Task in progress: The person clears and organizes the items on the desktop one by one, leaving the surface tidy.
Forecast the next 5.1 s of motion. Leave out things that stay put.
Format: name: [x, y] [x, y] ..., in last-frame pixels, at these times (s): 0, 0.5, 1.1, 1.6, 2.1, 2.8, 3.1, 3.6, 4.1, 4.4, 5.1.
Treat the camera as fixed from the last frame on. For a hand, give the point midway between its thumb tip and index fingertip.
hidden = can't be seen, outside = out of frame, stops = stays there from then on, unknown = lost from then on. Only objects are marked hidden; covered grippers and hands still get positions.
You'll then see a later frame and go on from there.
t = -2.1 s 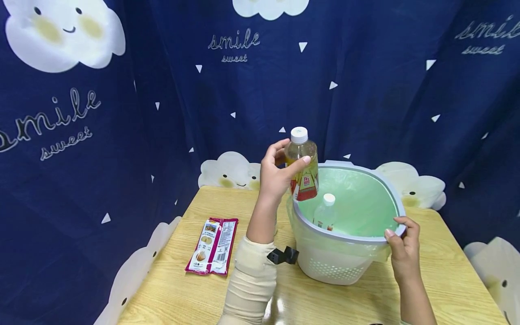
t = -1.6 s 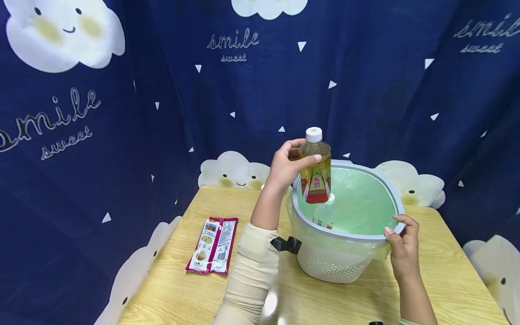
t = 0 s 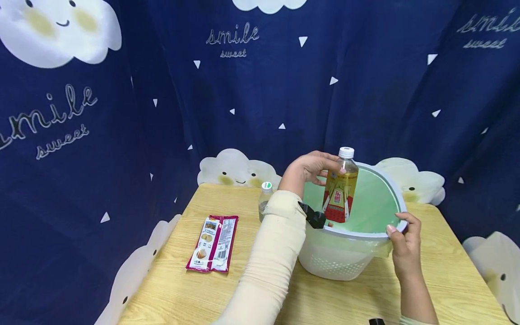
tea bottle with yellow and red label: [340, 188] [344, 190] [347, 223] stops
left hand: [345, 167] [348, 168] [343, 168] [335, 175] [327, 186] [314, 196] [305, 200] [287, 204] [271, 210] [266, 210] [265, 205]

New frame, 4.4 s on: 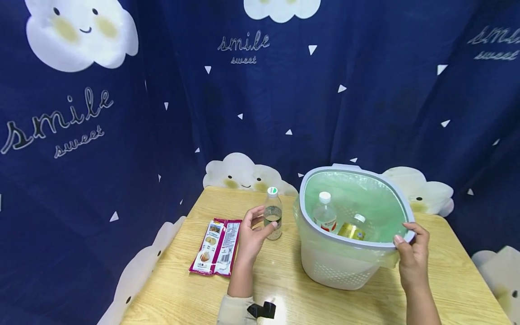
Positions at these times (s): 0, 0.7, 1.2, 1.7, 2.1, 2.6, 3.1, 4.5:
clear water bottle with green label: [273, 215] [273, 215] [273, 215] [273, 215] [273, 215] [275, 217] [277, 233] [309, 233]
left hand: [272, 215] [271, 210] [274, 207] [272, 202] [271, 200] [274, 202] [268, 218] [263, 210]

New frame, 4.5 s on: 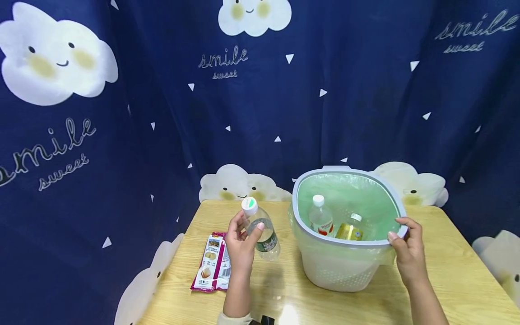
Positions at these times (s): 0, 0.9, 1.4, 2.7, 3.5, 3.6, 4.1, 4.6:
clear water bottle with green label: [262, 230] [267, 204] [271, 187] [298, 159] [326, 170] [328, 173] [323, 180] [329, 195]
left hand: [256, 217] [261, 193] [267, 172] [293, 139] [328, 143] [333, 145] [331, 147] [337, 163]

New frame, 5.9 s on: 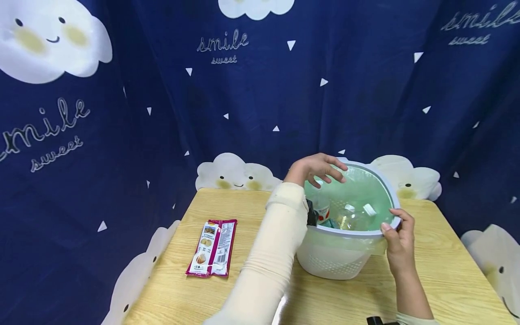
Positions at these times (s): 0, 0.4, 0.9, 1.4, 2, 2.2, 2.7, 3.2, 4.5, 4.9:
left hand: [347, 175] [355, 172] [344, 171] [333, 180] [321, 192] [318, 197] [299, 203] [284, 213] [244, 229] [229, 236]

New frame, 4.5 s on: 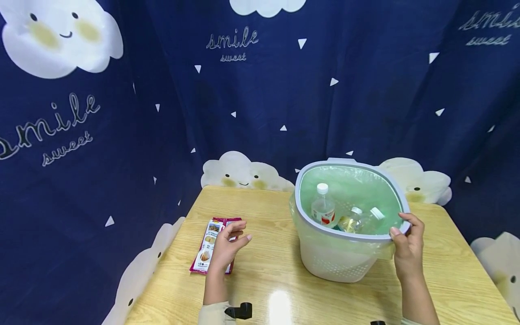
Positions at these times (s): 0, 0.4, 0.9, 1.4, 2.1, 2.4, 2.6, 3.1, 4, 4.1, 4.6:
magenta and white chip bag: [215, 245] [215, 245] [215, 245] [215, 245] [215, 245] [215, 245] [218, 244] [220, 245] [220, 242] [221, 241] [229, 236]
left hand: [250, 229] [234, 235] [219, 237] [205, 238] [205, 241] [205, 244] [205, 244] [207, 249] [208, 250] [209, 249] [216, 245]

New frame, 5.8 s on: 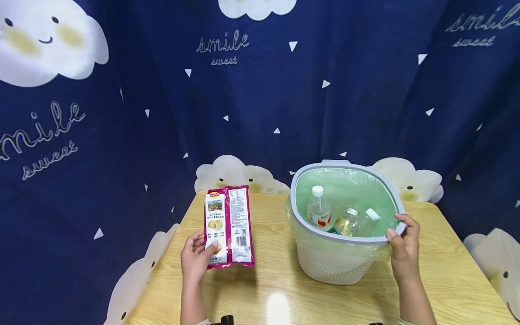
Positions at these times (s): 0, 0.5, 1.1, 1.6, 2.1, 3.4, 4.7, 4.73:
magenta and white chip bag: [228, 227] [230, 218] [235, 208] [238, 195] [245, 183] [261, 169] [323, 142] [325, 143]
left hand: [213, 237] [214, 228] [217, 218] [220, 205] [227, 194] [239, 176] [298, 139] [299, 139]

